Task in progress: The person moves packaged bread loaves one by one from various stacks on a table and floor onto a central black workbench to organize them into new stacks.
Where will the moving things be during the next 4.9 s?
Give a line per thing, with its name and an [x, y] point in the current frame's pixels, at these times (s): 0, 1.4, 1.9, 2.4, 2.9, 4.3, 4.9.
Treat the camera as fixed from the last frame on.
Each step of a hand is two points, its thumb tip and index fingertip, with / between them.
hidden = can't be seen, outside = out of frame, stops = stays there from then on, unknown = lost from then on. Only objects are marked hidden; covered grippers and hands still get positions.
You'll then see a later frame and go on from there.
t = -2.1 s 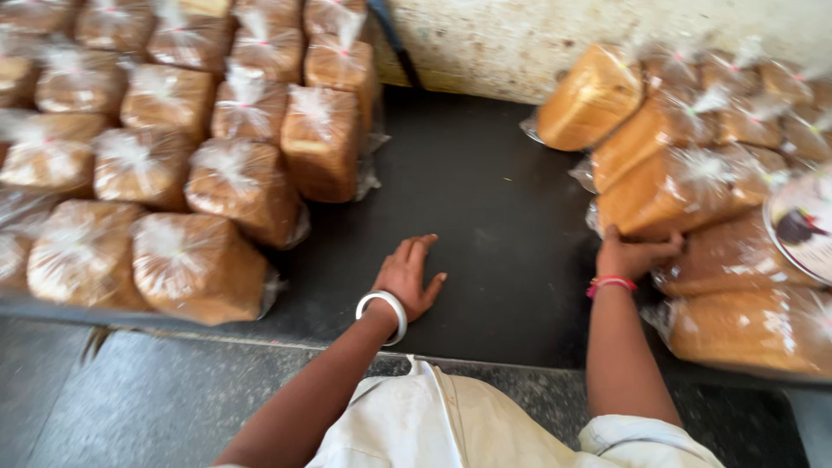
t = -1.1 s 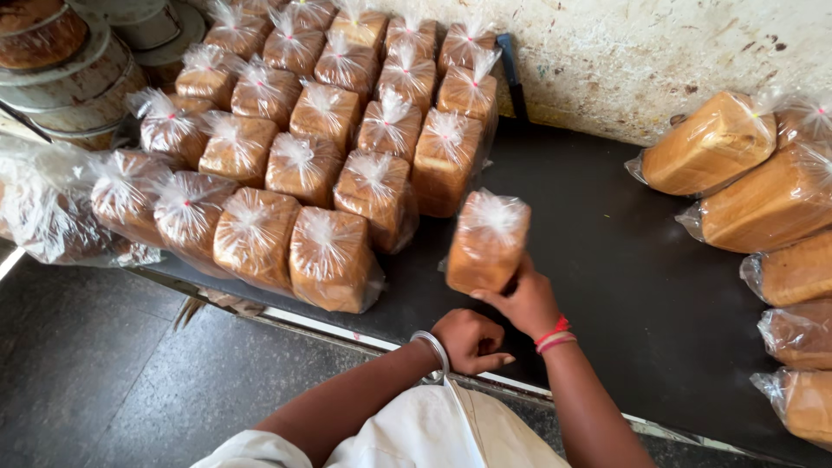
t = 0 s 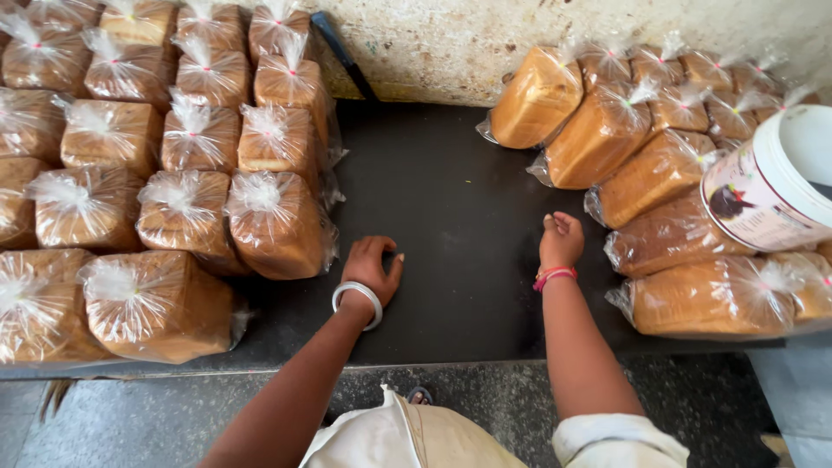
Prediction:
bagged light golden bread loaf: [533, 99] [473, 136] [390, 257] [356, 255] [337, 295] [269, 305] [247, 298]
left hand: [399, 259]/[391, 247] [399, 252]/[390, 248] [357, 356]/[339, 356] [360, 373]/[340, 368] [332, 395]/[311, 403] outside [176, 397]/[188, 411]
right hand: [541, 213]/[553, 209] [461, 185]/[491, 165] [389, 309]/[425, 265] [382, 311]/[385, 274] [374, 329]/[378, 269] [298, 344]/[300, 320] [350, 343]/[369, 282]

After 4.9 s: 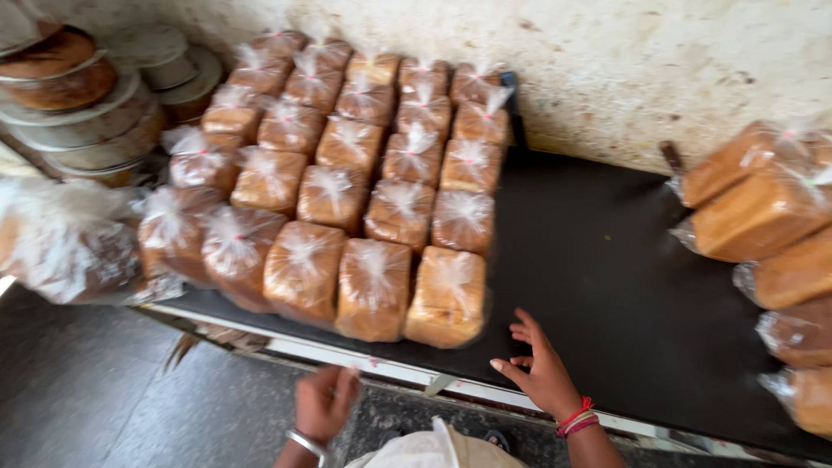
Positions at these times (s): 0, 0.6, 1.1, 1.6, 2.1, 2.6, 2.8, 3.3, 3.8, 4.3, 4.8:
bagged bread loaf: [758, 214] [758, 214] [767, 207] [730, 208] [572, 166] [540, 112] [537, 119] [553, 106] stops
bagged bread loaf: [731, 162] [731, 162] [731, 162] [731, 162] [731, 162] [731, 162] [731, 162] [752, 171] [747, 169] [600, 202] [535, 157]
left hand: [352, 360]/[354, 377] [564, 336]/[554, 296] [551, 309]/[536, 278] [553, 316]/[539, 275] [550, 315]/[541, 279] [529, 303]/[529, 289] [532, 303]/[530, 291] [534, 300]/[529, 295] [536, 295]/[531, 290] [538, 298]/[533, 293] [531, 298]/[528, 293]
right hand: [494, 360]/[517, 310] [620, 333]/[631, 315] [687, 228]/[772, 254] [671, 244]/[718, 242] [534, 217]/[553, 206] [504, 166]/[524, 158] [528, 173]/[534, 154] [732, 180]/[797, 198] [716, 183]/[785, 193] [574, 237]/[623, 214] [506, 196]/[530, 185]

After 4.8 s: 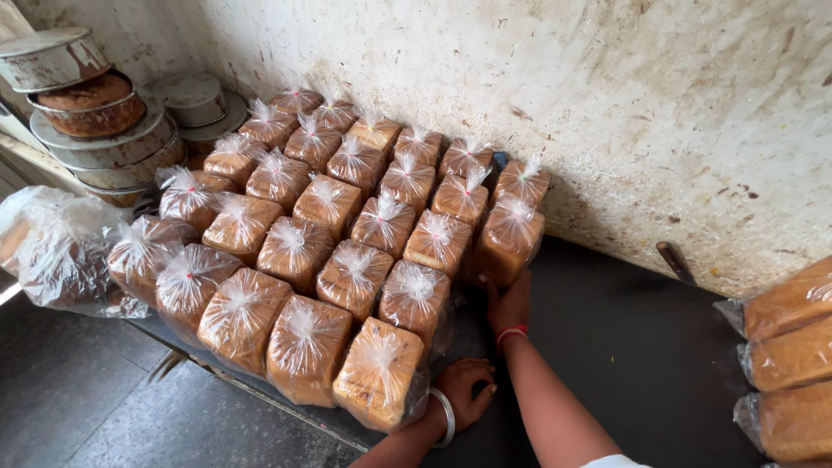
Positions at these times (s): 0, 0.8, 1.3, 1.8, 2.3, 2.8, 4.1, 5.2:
bagged bread loaf: [506, 242] [502, 244] [518, 230] stops
bagged bread loaf: hidden hidden outside outside outside outside [493, 282] [493, 282]
left hand: [490, 388]/[488, 382] [486, 388]/[485, 382] [489, 389]/[487, 381] [488, 393]/[487, 387] [488, 396]/[485, 391] [486, 396]/[485, 393] [495, 395]/[474, 406] [501, 394]/[483, 407]
right hand: [482, 274]/[509, 266] [497, 283]/[497, 270] [553, 367]/[562, 344] outside outside outside [562, 380]/[577, 356] unknown

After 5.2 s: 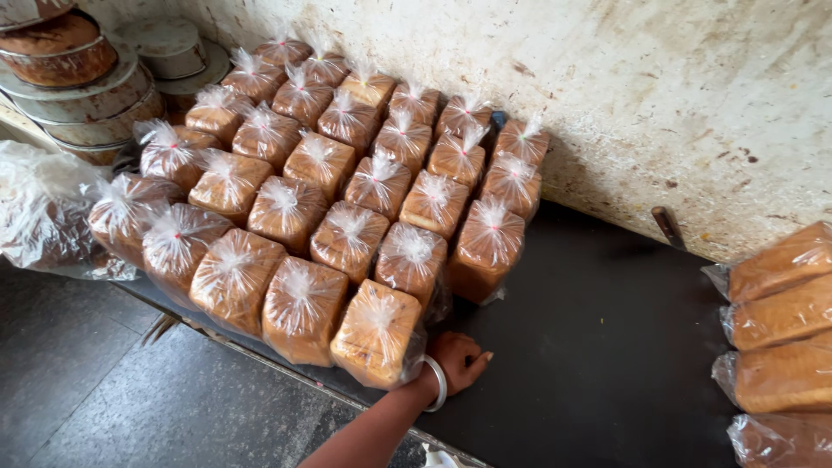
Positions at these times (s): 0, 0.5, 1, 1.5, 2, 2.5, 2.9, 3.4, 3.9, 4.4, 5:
white plastic tub with label: hidden [427, 47] [356, 59] stops
bagged dark brown bread loaf: [786, 442] [786, 442] [786, 442] [786, 442] outside [743, 439] [517, 327] [461, 304] [463, 295] stops
bagged bread loaf: [783, 373] [783, 373] [783, 373] [783, 373] [783, 373] [783, 373] [783, 373] [783, 373] [783, 373] [815, 382] [740, 391]
left hand: [489, 356]/[471, 369] [489, 353]/[471, 365] [481, 347]/[465, 360] [477, 348]/[459, 359] [485, 341]/[464, 357] [490, 342]/[467, 354] [505, 428]/[487, 425] [487, 406]/[489, 396] [574, 409]/[571, 363] [598, 403]/[584, 361] [579, 404]/[575, 397]

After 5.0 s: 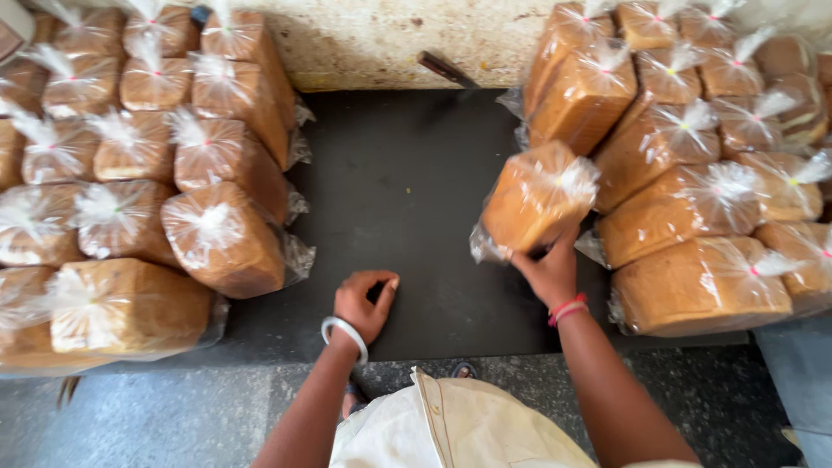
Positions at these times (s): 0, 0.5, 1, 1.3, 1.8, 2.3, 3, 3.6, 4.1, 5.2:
bagged bread loaf: [536, 200] [273, 318] [216, 334] [216, 331] [205, 330] [205, 330] [205, 330] [205, 330] [205, 330] hidden
bagged bread loaf: [580, 99] [580, 99] [580, 99] [580, 99] [580, 99] [580, 99] [583, 105] [561, 112] [555, 116] [507, 143]
left hand: [392, 284]/[390, 280] [316, 356]/[212, 310] [236, 361]/[170, 329] [234, 361]/[173, 321] [338, 333]/[320, 297] [457, 274]/[440, 226] [450, 270]/[435, 227] [446, 269]/[433, 230] [445, 271]/[431, 233] [444, 268]/[425, 235]
right hand: [510, 251]/[555, 219] [330, 359]/[322, 314] [292, 308]/[289, 266] [278, 319]/[257, 270] [419, 272]/[420, 238] [489, 258]/[500, 230] [535, 153]/[608, 143] [515, 161]/[577, 145] [511, 154]/[570, 151] [496, 189]/[538, 154]

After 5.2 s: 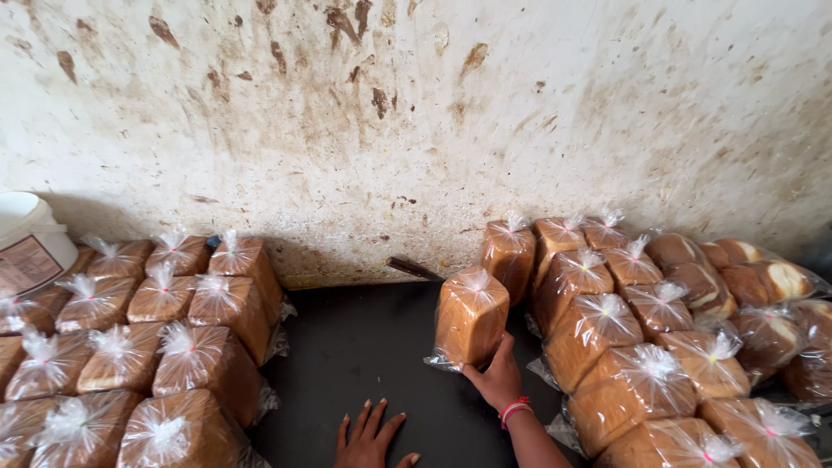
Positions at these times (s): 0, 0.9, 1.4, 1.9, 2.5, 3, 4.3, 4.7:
bagged bread loaf: [471, 319] [317, 309] [310, 291] [295, 270] [299, 272] [280, 270] [290, 273] [290, 273]
bagged bread loaf: [666, 446] hidden hidden hidden hidden hidden outside outside
left hand: [416, 454]/[398, 415] [391, 439]/[383, 411] unknown
right hand: [463, 363]/[497, 329] [313, 362]/[365, 323] [317, 339]/[346, 309] [314, 319]/[324, 294] [323, 325]/[326, 303] [312, 322]/[311, 297] outside outside

